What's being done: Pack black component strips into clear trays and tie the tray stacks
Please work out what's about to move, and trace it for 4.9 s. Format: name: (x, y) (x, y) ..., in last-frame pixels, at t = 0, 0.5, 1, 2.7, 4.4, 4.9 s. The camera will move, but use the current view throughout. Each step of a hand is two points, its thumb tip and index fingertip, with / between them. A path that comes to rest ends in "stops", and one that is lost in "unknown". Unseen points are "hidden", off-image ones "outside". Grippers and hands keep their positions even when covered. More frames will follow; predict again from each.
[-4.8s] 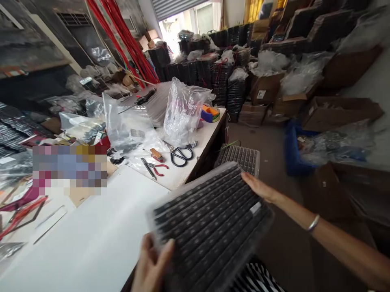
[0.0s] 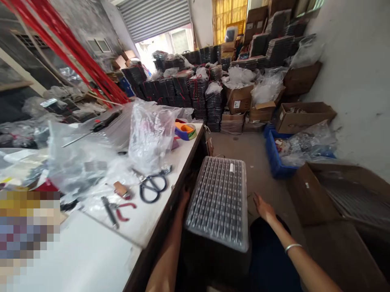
green plastic tie strap: (251, 195) (248, 189) (266, 188) (223, 188) (219, 207) (221, 198)
left hand: (191, 186)/(189, 183) (196, 162)/(196, 164) (201, 159)/(200, 159) (222, 205)/(226, 206) (215, 196)/(219, 203) (220, 194)/(221, 190)

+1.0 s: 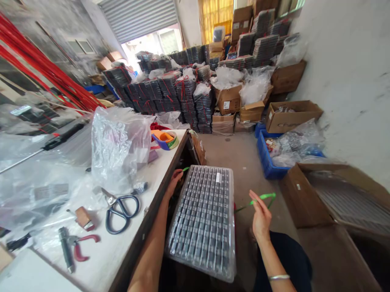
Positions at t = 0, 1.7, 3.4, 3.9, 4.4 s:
green plastic tie strap: (253, 202) (205, 207) (200, 231) (204, 219) (199, 227)
left hand: (182, 171)/(183, 171) (203, 230)/(209, 229) (194, 218)/(201, 225) (201, 215)/(204, 208) (200, 237)/(206, 233)
right hand: (255, 203)/(252, 193) (200, 209)/(203, 203) unknown

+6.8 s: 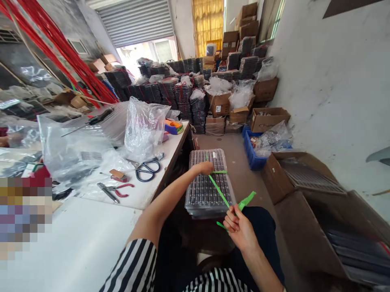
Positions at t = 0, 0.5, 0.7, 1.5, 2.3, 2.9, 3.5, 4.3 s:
green plastic tie strap: (213, 177) (221, 172) (219, 172) (208, 181) stops
left hand: (207, 174)/(211, 174) (213, 171)/(215, 168) (213, 174)/(214, 174) (218, 213)/(215, 217) unknown
right hand: (233, 203)/(231, 210) (214, 241)/(209, 244) (210, 239)/(203, 237) (209, 190)/(208, 196) (222, 218)/(217, 207) (217, 230)/(216, 240) (215, 218)/(208, 216) (210, 211)/(208, 212)

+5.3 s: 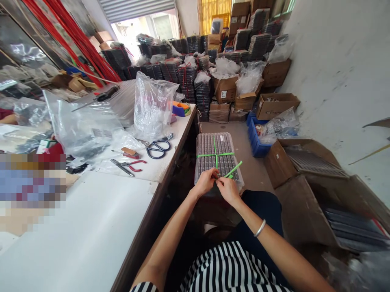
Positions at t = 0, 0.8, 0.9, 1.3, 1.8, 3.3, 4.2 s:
left hand: (213, 181)/(220, 175) (216, 177)/(217, 183) (214, 177)/(215, 183) (223, 182)/(222, 186) (222, 182)/(218, 185) (227, 182)/(228, 184) (222, 185)/(220, 188)
right hand: (216, 181)/(219, 185) (224, 183)/(227, 184) (227, 185)/(231, 188) (226, 187)/(226, 187) (228, 186)/(227, 186) (227, 203)/(224, 209) (225, 185)/(224, 187)

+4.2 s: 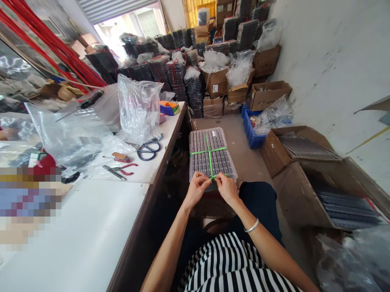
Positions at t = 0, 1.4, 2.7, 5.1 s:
green plastic tie strap: (210, 157) (210, 155) (208, 157) (205, 167)
left hand: (212, 180)/(211, 183) (214, 165)/(214, 171) (209, 179)/(214, 175) (207, 188)/(210, 188)
right hand: (217, 179)/(216, 181) (215, 175)/(213, 169) (214, 176)/(213, 179) (209, 169)/(209, 168)

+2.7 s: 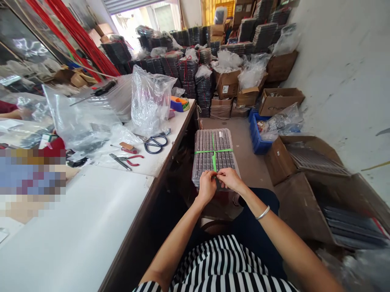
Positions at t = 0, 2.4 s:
green plastic tie strap: (214, 157) (210, 167)
left hand: (212, 180)/(219, 176) (211, 188)/(214, 189)
right hand: (219, 177)/(217, 180) (215, 170)/(213, 168)

